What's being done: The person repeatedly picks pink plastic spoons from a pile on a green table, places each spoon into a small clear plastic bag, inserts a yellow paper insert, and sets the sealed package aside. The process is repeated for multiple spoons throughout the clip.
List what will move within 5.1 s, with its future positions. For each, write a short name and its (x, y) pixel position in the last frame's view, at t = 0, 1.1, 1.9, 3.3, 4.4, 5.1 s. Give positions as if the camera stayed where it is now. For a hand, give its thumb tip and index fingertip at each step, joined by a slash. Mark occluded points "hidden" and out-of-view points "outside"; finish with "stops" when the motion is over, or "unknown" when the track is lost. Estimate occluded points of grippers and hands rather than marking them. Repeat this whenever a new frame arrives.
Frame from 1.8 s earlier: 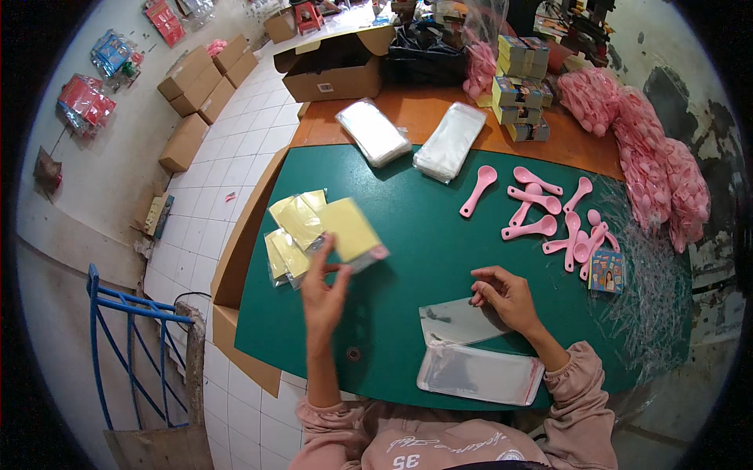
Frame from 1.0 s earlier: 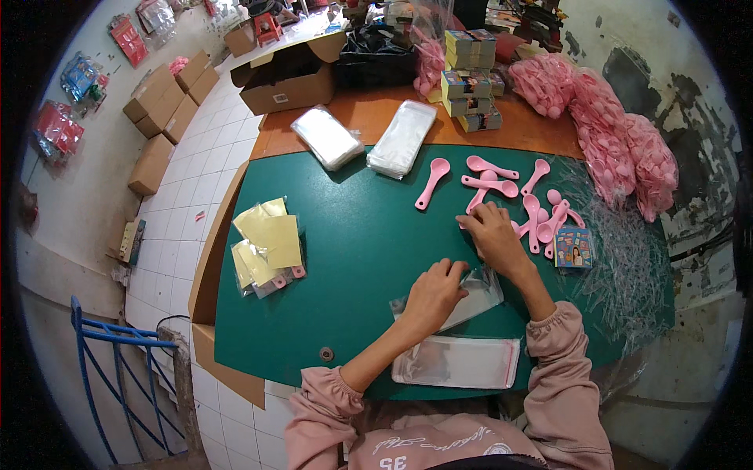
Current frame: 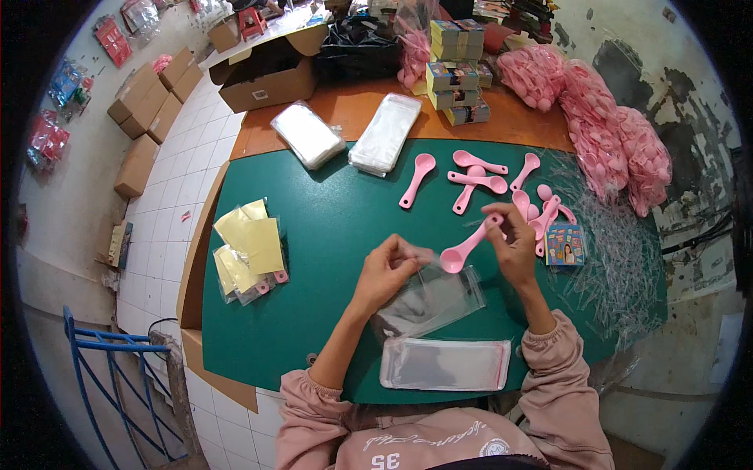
pink plastic spoon: (469, 243) (465, 231) (438, 270) (426, 292) (438, 258) (437, 267)
clear plastic bag: (421, 288) (419, 287) (430, 273) (439, 287) (427, 242) (424, 249)
yellow-backed printed card: (566, 244) (566, 244) (566, 244) (465, 273) (428, 225) (423, 237)
left hand: (417, 259)/(412, 254) (427, 264)/(426, 268) (435, 247)/(444, 258) (439, 265)/(448, 259) (413, 284)/(393, 256) (412, 286)/(397, 246)
right hand: (491, 220)/(489, 211) (495, 224)/(497, 210) (472, 245)/(471, 231) (480, 266)/(481, 254) (439, 299)/(437, 277) (423, 316)/(425, 303)

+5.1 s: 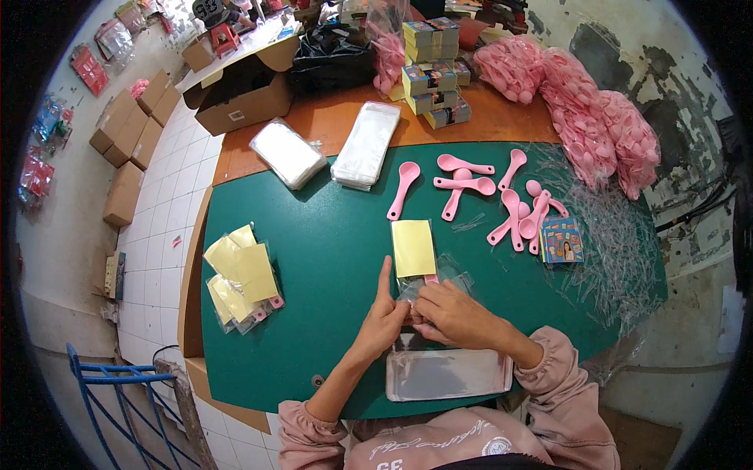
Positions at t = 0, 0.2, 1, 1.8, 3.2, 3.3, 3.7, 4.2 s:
pink plastic spoon: (431, 277) (428, 275) (437, 274) (426, 284) (292, 262) stops
pink plastic spoon: (514, 219) (514, 219) (514, 219) (514, 219) (484, 233) (484, 237) (470, 262) (451, 282)
clear plastic bag: (415, 261) (413, 260) (419, 254) (408, 263) (275, 244) stops
clear plastic bag: (444, 314) (444, 314) (444, 314) (444, 314) (427, 302) (426, 301) (430, 299) (451, 285)
yellow-backed printed card: (413, 248) (408, 246) (417, 243) (405, 254) (271, 240) stops
left hand: (407, 298)/(388, 259) (398, 293)/(392, 256) (410, 298)/(409, 283) (396, 290)/(389, 266) (436, 267)/(435, 265) (432, 265)/(431, 261) (439, 262)/(442, 254) (443, 254)/(457, 267)
right hand: (421, 328)/(421, 315) (482, 311)/(482, 299) (444, 288)/(447, 280) (444, 275)/(446, 259) (512, 228)/(518, 215) (510, 233)/(516, 224) (489, 249)/(495, 238) (487, 263)/(467, 254)

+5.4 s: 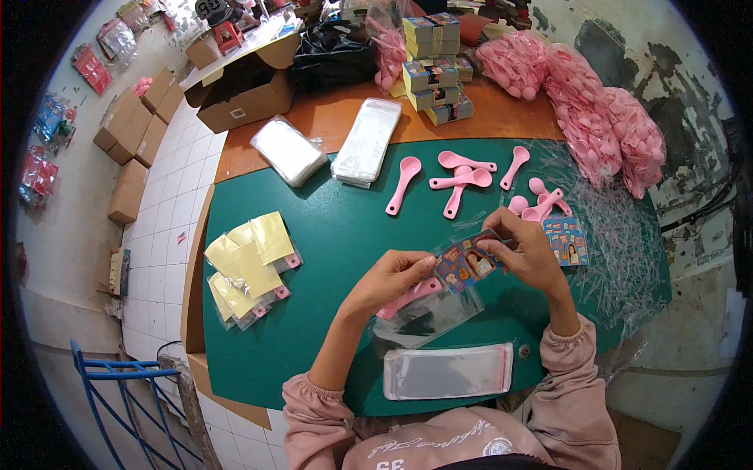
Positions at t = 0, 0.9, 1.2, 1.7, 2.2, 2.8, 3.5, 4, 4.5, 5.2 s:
pink plastic spoon: (408, 298) (442, 263) (427, 275) (426, 277) (426, 279) (428, 270) (430, 272) (428, 274) (307, 243) (302, 243)
pink plastic spoon: (402, 184) (402, 184) (402, 184) (402, 184) (402, 184) (402, 184) (402, 184) (402, 184) (405, 185) (488, 283)
clear plastic bag: (424, 286) (442, 257) (409, 255) (412, 258) (409, 260) (411, 251) (405, 252) (405, 252) (285, 228) (279, 233)
yellow-backed printed card: (467, 262) (438, 251) (405, 243) (409, 248) (404, 250) (409, 240) (402, 247) (403, 247) (282, 224) (276, 230)
left hand: (434, 258)/(441, 276) (406, 268)/(393, 229) (402, 282)/(388, 259) (400, 299)/(389, 270) (408, 294)/(416, 267) (395, 286)/(403, 281) (404, 287)/(396, 285) (405, 286)/(399, 269) (319, 251)/(306, 235) (443, 295)/(438, 288)
right hand: (482, 242)/(488, 234) (465, 255)/(467, 245) (436, 297)/(428, 271) (417, 318)/(419, 307) (461, 315)/(461, 305) (435, 283)/(434, 268) (432, 265)/(442, 263) (430, 271)/(426, 246) (400, 199)/(387, 190) (494, 272)/(497, 257)

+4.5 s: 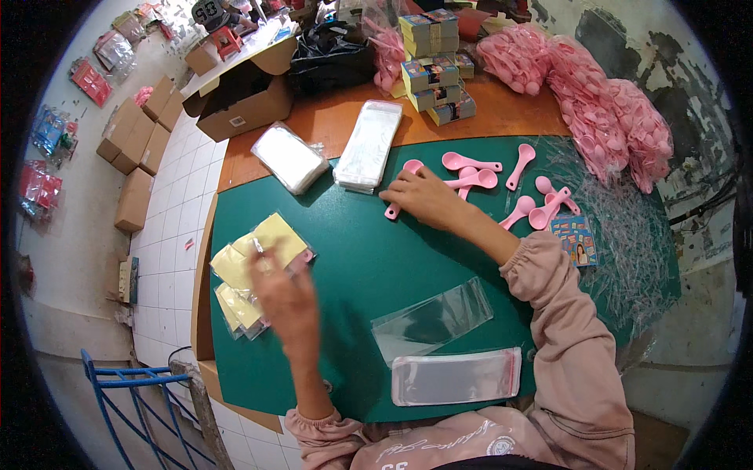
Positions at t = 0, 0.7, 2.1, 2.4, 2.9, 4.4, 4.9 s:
pink plastic spoon: (402, 190) (490, 288) (430, 297) (414, 284) (430, 299) (437, 303) (438, 315)
clear plastic bag: (432, 317) (449, 317) (426, 300) (407, 291) (417, 300) (432, 301) (436, 307)
yellow-backed printed card: (575, 241) (575, 241) (575, 241) (571, 239) (464, 256) (477, 276) (459, 286)
left hand: (318, 263)/(305, 247) (446, 301)/(441, 293) (422, 266)/(438, 275) (402, 251)/(421, 256) (424, 268)/(433, 280) (429, 275)/(440, 277) (436, 280)/(442, 275)
right hand: (398, 205)/(385, 197) (496, 276)/(499, 261) (486, 280)/(479, 262) (586, 237)/(593, 229) (487, 242)/(491, 234) (494, 261)/(496, 249) (476, 275)/(482, 261)

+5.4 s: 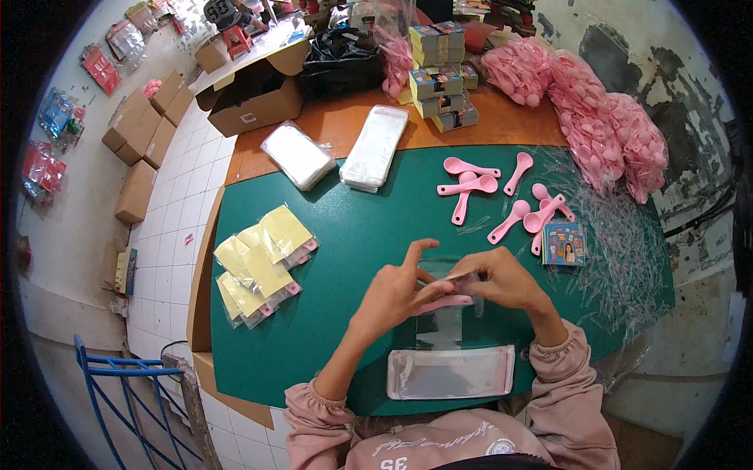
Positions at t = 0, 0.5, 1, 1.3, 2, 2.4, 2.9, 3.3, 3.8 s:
pink plastic spoon: (441, 303) (444, 282) (438, 260) (439, 261) (431, 274) (433, 273) (431, 281) (430, 282) (436, 283)
clear plastic bag: (445, 291) (450, 274) (430, 246) (431, 246) (422, 258) (424, 257) (431, 264) stops
yellow-backed printed card: (456, 283) (448, 263) (427, 230) (428, 230) (421, 241) (423, 241) (433, 246) stops
left hand: (439, 282)/(429, 245) (418, 273)/(415, 253) (417, 295)/(403, 268) (416, 295)/(406, 265) (414, 287)/(393, 253) (426, 300)/(400, 258) (429, 308)/(415, 261) (416, 298)/(416, 282) (420, 297)/(421, 284)
right hand: (456, 292)/(463, 278) (462, 273)/(469, 271) (442, 315)/(438, 293) (432, 308)/(433, 296) (498, 304)/(499, 293) (504, 273)/(501, 243) (446, 287)/(446, 278) (446, 298)/(447, 285) (451, 304)/(460, 291)

